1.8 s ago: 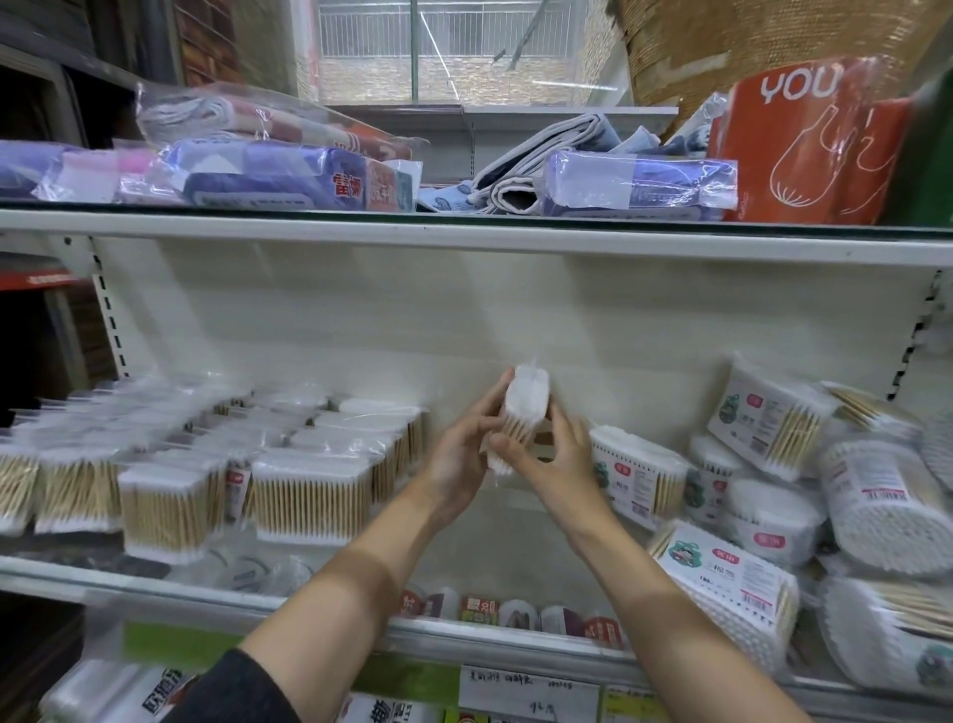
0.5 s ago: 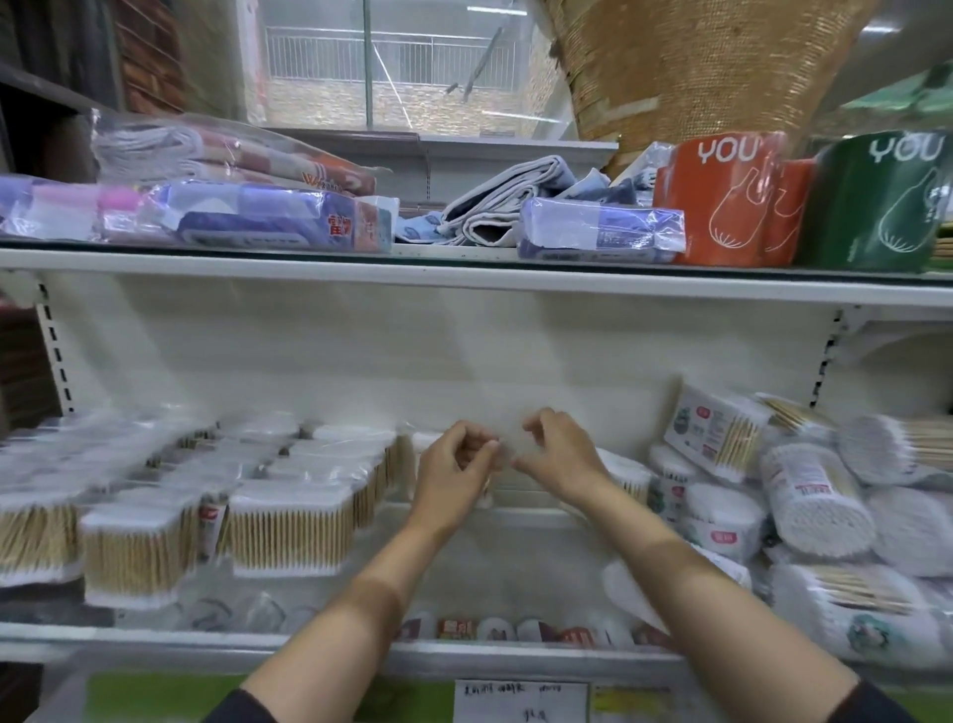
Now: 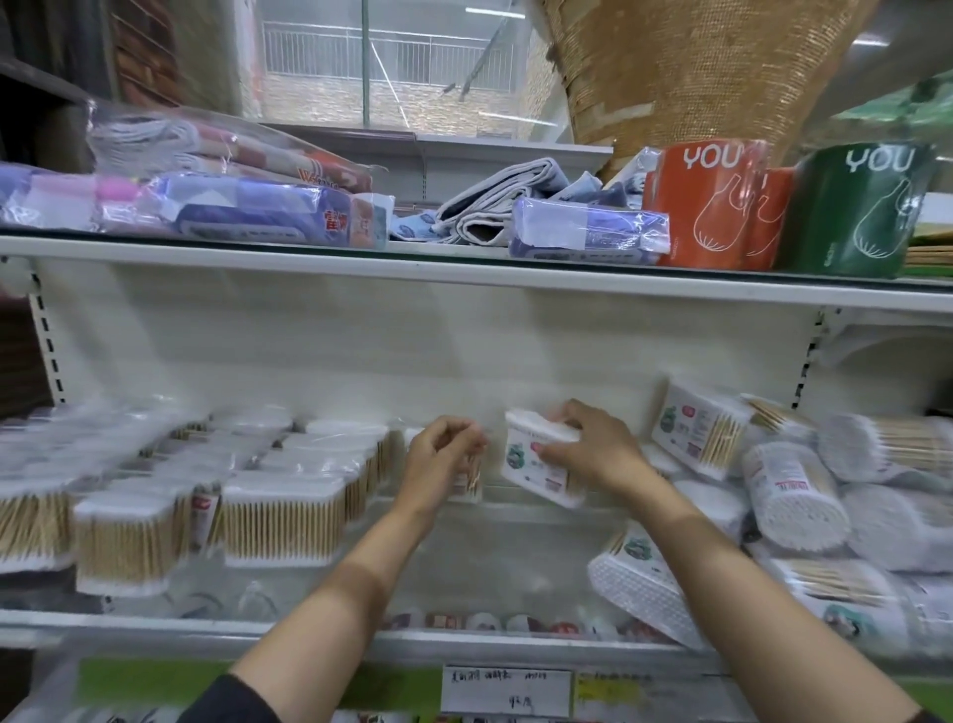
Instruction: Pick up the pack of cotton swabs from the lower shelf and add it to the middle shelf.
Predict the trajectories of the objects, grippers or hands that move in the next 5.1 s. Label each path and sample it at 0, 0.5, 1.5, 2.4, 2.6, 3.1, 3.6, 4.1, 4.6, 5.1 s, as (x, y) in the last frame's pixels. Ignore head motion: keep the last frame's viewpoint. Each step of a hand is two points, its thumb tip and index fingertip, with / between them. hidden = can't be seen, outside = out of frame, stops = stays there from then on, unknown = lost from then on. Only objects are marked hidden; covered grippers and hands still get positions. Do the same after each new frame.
rectangular pack of cotton swabs: (447, 464) (461, 478) stops
rectangular pack of cotton swabs: (543, 458) (487, 436) (492, 426) (494, 409) (496, 412) (495, 410) (500, 425) (495, 411) (498, 423) (519, 445)
left hand: (477, 429)/(482, 433) (476, 410)/(476, 419) (424, 393)/(491, 411) (461, 409)/(471, 413) (471, 415)/(476, 420) (454, 387)/(481, 410) (468, 407)/(492, 418) (465, 403)/(481, 406) (461, 421)/(478, 408) (488, 436)/(505, 416)
right hand: (538, 446)/(547, 420) (518, 398)/(500, 413) (532, 408)/(488, 428) (502, 419)/(479, 424) (502, 409)/(467, 422) (503, 413)/(502, 428) (543, 405)/(510, 414) (533, 399)/(502, 409) (528, 410)/(519, 413) (505, 424)/(491, 427)

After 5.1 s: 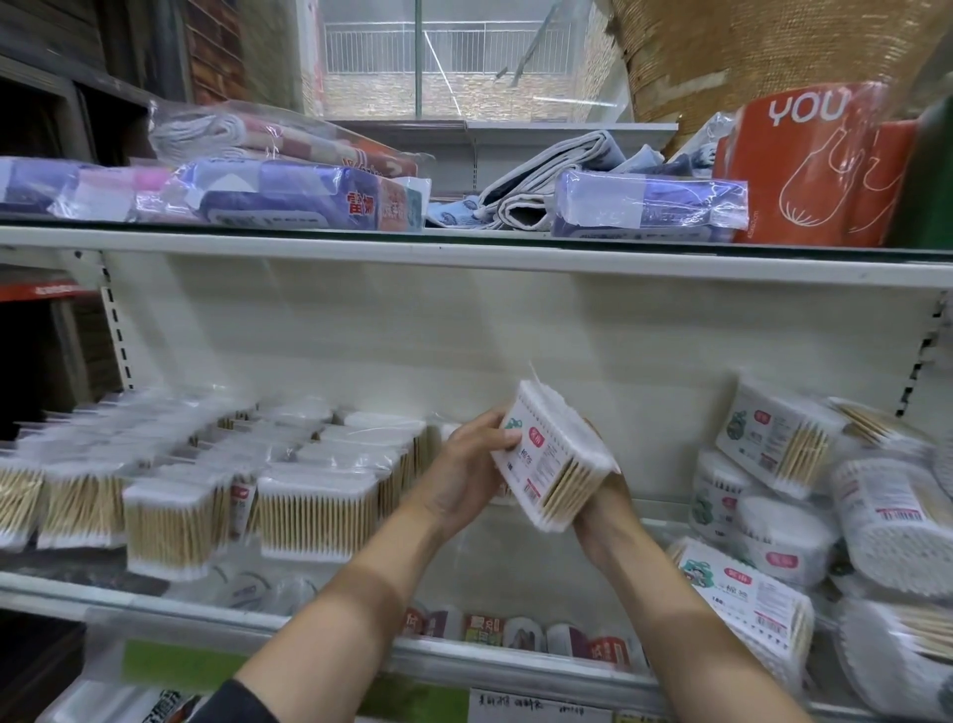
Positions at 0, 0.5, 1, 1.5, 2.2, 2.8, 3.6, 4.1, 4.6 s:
rectangular pack of cotton swabs: (554, 455) (516, 427) (457, 497) (484, 483) stops
rectangular pack of cotton swabs: (744, 608) (744, 608) (744, 608) (744, 608) (600, 438) (550, 415) (543, 409) (568, 395) (525, 385)
left hand: (525, 437)/(546, 416) (515, 405)/(498, 389) (472, 379)/(470, 367) (658, 524)/(645, 515) (590, 411)/(554, 398) (507, 391)/(517, 392) (508, 391)/(515, 393) (527, 403)/(503, 387) (545, 413)/(522, 392)
right hand: (546, 424)/(531, 427) (532, 420)/(550, 422) (469, 489)/(515, 456) (653, 439)/(644, 413) (645, 375)/(620, 399) (591, 395)/(563, 412) (583, 407)/(556, 413) (601, 398)/(584, 403) (552, 425)/(548, 408)

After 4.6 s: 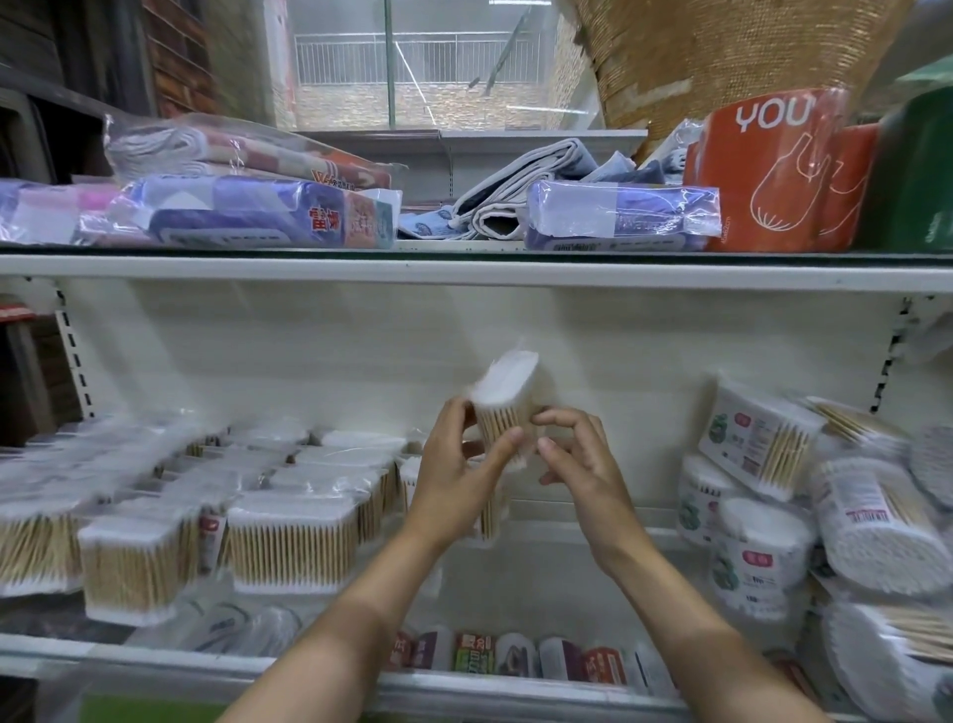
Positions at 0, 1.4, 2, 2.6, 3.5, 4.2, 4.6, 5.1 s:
rectangular pack of cotton swabs: (503, 402) (519, 412) (510, 397) (543, 407) (434, 540) (460, 536) stops
rectangular pack of cotton swabs: (759, 437) (759, 437) (759, 437) (759, 437) (759, 437) (753, 442) (748, 433) (625, 423)
left hand: (527, 427)/(504, 405) (486, 399)/(469, 386) (512, 428)/(480, 395) (487, 409)/(477, 380) (415, 490)/(420, 459) (655, 456)/(660, 438) (675, 459)/(676, 440) (584, 394)/(562, 371)
right hand: (535, 438)/(530, 420) (559, 425)/(556, 400) (513, 463)/(542, 399) (567, 418)/(549, 408) (449, 541)/(486, 480) (742, 416)/(734, 397) (754, 409)/(754, 388) (649, 391)/(671, 360)

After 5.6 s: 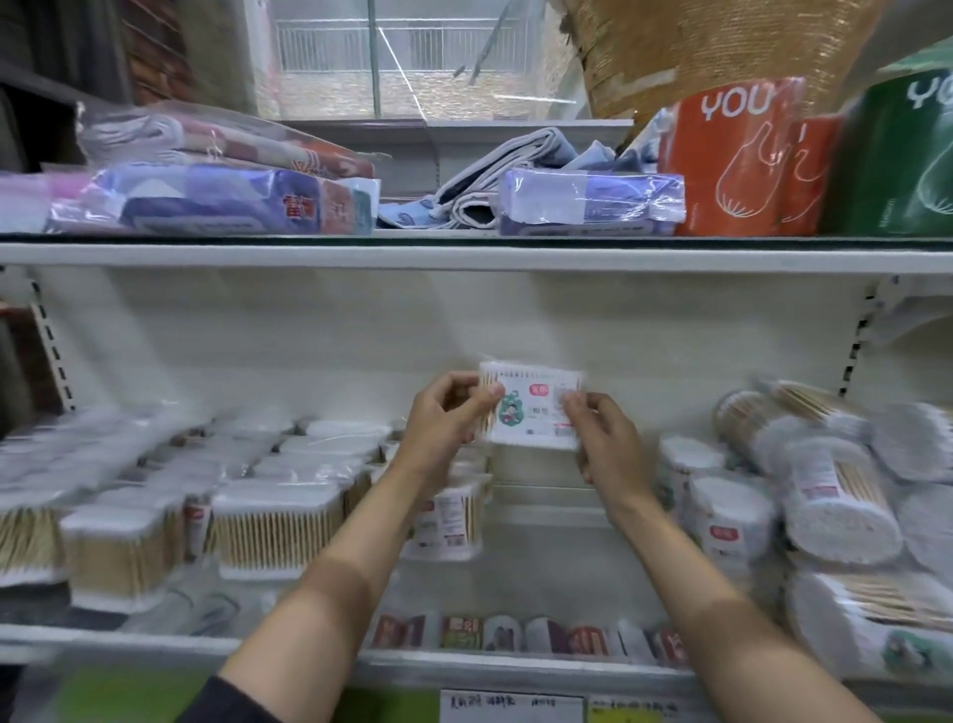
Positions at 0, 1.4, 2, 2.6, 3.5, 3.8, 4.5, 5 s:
rectangular pack of cotton swabs: (530, 405) (537, 406) (517, 404) (528, 417) (432, 445) (412, 540) (399, 532) (399, 532)
small flat bag of cotton swabs: (815, 407) (815, 407) (815, 407) (815, 407) (815, 407) (815, 407) (815, 407) (831, 389)
left hand: (500, 387)/(496, 384) (541, 427)/(527, 385) (485, 374)/(492, 373) (489, 371)/(475, 359) (432, 420)/(434, 393) (406, 530)/(406, 479) (678, 406)/(683, 390) (743, 412)/(751, 430)
right hand: (566, 391)/(562, 410) (577, 394)/(555, 405) (559, 407)/(556, 402) (581, 393)/(573, 389) (465, 469)/(481, 439) (435, 559)/(461, 526) (688, 409)/(683, 402) (819, 368)/(798, 368)

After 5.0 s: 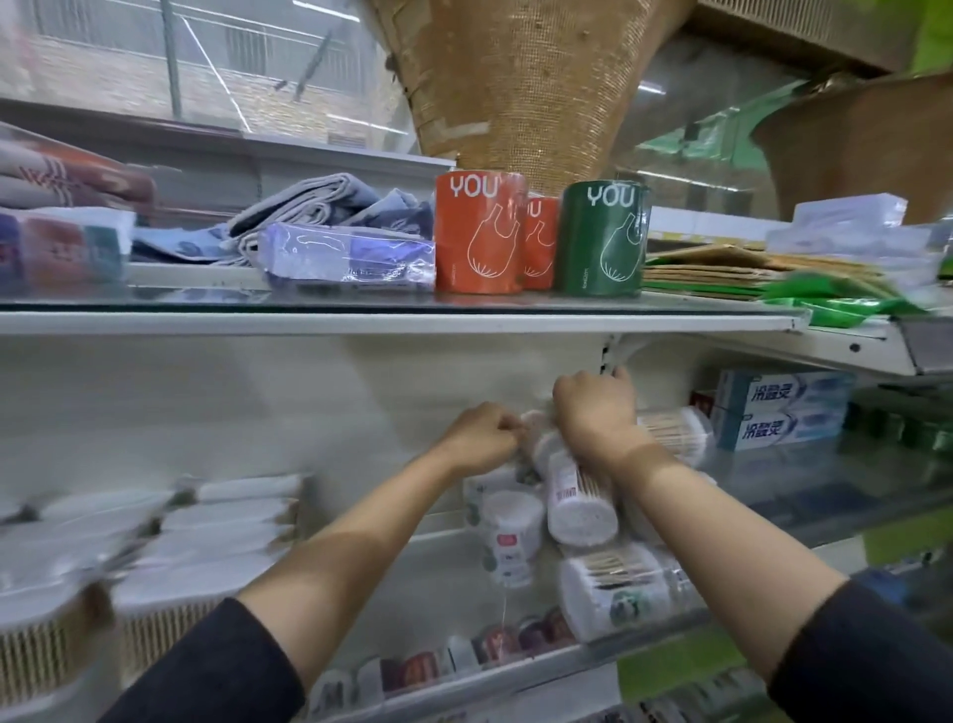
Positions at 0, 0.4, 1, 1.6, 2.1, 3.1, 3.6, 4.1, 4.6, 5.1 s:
small flat bag of cotton swabs: (581, 405) (415, 407) (175, 449) (94, 487) (92, 483) (97, 492) (81, 504) outside outside outside
left hand: (521, 432)/(528, 446) (412, 383)/(410, 391) (126, 453)/(159, 433) (51, 491)/(84, 481) (48, 485)/(40, 480) (63, 487)/(108, 484) (50, 497)/(99, 485) (25, 506)/(24, 497) outside outside
right hand: (571, 391)/(561, 390) (431, 400)/(418, 396) (199, 457)/(196, 468) (140, 485)/(126, 517) (133, 496)/(127, 505) (169, 498)/(188, 482) (148, 517)/(153, 504) (8, 515)/(64, 479) outside outside

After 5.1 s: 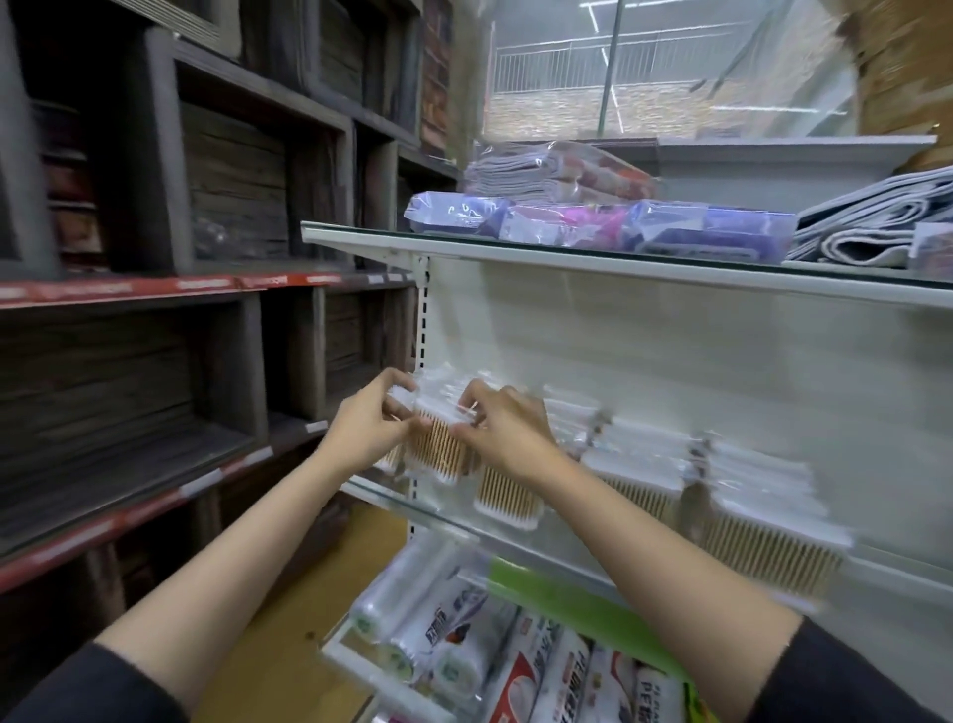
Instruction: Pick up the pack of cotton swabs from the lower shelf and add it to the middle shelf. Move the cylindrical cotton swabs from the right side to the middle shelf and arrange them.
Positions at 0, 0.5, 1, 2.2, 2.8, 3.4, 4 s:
small flat bag of cotton swabs: (436, 435) (433, 454) (438, 439) hidden hidden hidden hidden
left hand: (434, 420)/(419, 393) (432, 433)/(422, 397) (564, 402)/(565, 392) outside outside (938, 464)/outside outside
right hand: (449, 419)/(457, 407) (457, 417)/(464, 401) (579, 406)/(575, 399) outside outside outside outside

